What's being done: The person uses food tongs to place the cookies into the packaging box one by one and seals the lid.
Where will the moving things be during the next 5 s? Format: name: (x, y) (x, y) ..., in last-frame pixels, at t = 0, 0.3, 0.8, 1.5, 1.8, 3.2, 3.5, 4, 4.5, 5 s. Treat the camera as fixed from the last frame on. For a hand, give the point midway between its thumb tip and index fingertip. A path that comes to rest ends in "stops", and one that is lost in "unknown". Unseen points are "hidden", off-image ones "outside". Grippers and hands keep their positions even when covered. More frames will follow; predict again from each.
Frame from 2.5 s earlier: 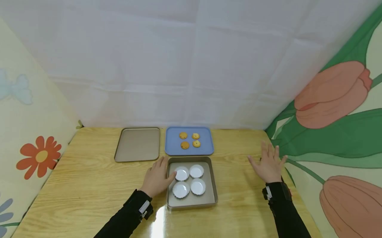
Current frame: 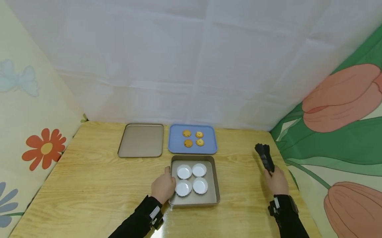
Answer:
black food tongs: (267, 161) (244, 141) (217, 133) (210, 135) (209, 135) (207, 135) (209, 133) (216, 141) (214, 170) (214, 174)
pale yellow cookie: (199, 134) (199, 134) (199, 134) (199, 134) (199, 134) (200, 133) (201, 129) (203, 135) (201, 163) (202, 167)
right hand: (264, 171) (242, 149) (217, 139) (210, 142) (209, 142) (208, 143) (210, 141) (217, 148) (217, 175) (217, 179)

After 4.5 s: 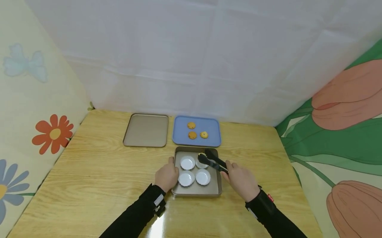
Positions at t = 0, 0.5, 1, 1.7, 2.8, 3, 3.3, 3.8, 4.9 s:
black food tongs: (217, 163) (216, 167) (216, 167) (215, 167) (215, 135) (213, 136) (214, 136) (213, 136) (217, 134)
pale yellow cookie: (204, 156) (205, 160) (204, 161) (201, 164) stops
right hand: (219, 169) (219, 173) (218, 172) (219, 171) (217, 141) (215, 142) (215, 142) (214, 142) (219, 141)

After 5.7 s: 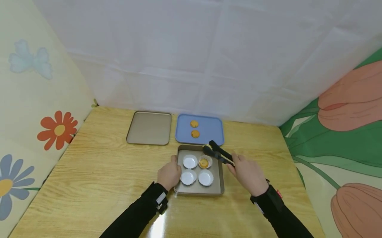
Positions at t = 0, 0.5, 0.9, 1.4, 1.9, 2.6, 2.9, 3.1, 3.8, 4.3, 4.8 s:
black food tongs: (223, 155) (224, 175) (221, 182) (220, 182) (219, 183) (218, 178) (218, 151) (215, 134) (205, 118) (201, 122) (200, 123)
pale yellow cookie: (208, 147) (210, 167) (208, 174) (207, 176) (206, 176) stops
right hand: (226, 162) (227, 182) (225, 188) (223, 190) (221, 187) (221, 183) (220, 155) (218, 139) (205, 125) (201, 129) (199, 130)

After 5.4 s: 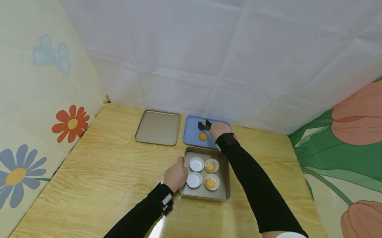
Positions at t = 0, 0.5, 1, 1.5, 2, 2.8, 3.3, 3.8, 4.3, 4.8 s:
black food tongs: (208, 126) (209, 125) (212, 121) (215, 140) (211, 165) (209, 166) (210, 164) (220, 135) (211, 134) (209, 136)
golden brown cookie: (203, 126) (204, 123) (205, 118) (202, 134) (198, 159) (196, 163) stops
right hand: (207, 133) (208, 132) (213, 129) (217, 147) (214, 170) (213, 170) (213, 168) (222, 141) (211, 142) (208, 142)

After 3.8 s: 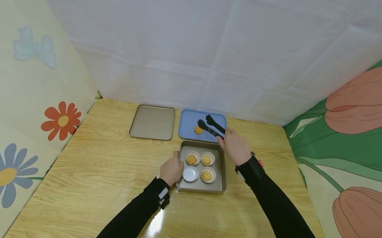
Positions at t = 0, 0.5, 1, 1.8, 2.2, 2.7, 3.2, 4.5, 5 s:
black food tongs: (215, 129) (207, 128) (204, 130) (205, 130) (208, 128) (212, 147) (209, 168) (206, 177) (206, 176)
golden brown cookie: (198, 130) (198, 130) (198, 130) (200, 127) (199, 123) (199, 139) (195, 161) (191, 172) (190, 174)
right hand: (218, 135) (206, 137) (203, 137) (206, 138) (210, 137) (215, 153) (214, 174) (210, 181) (210, 180)

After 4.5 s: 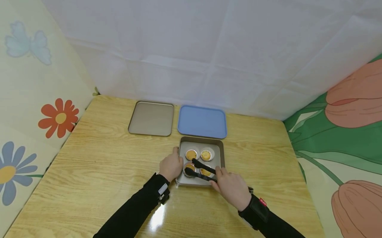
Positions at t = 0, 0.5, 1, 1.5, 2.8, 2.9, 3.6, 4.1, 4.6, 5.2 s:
black food tongs: (205, 173) (205, 172) (217, 153) (263, 135) (296, 169) (296, 169) (293, 172) stops
right hand: (209, 177) (209, 176) (220, 159) (263, 144) (296, 181) (296, 182) (294, 183) stops

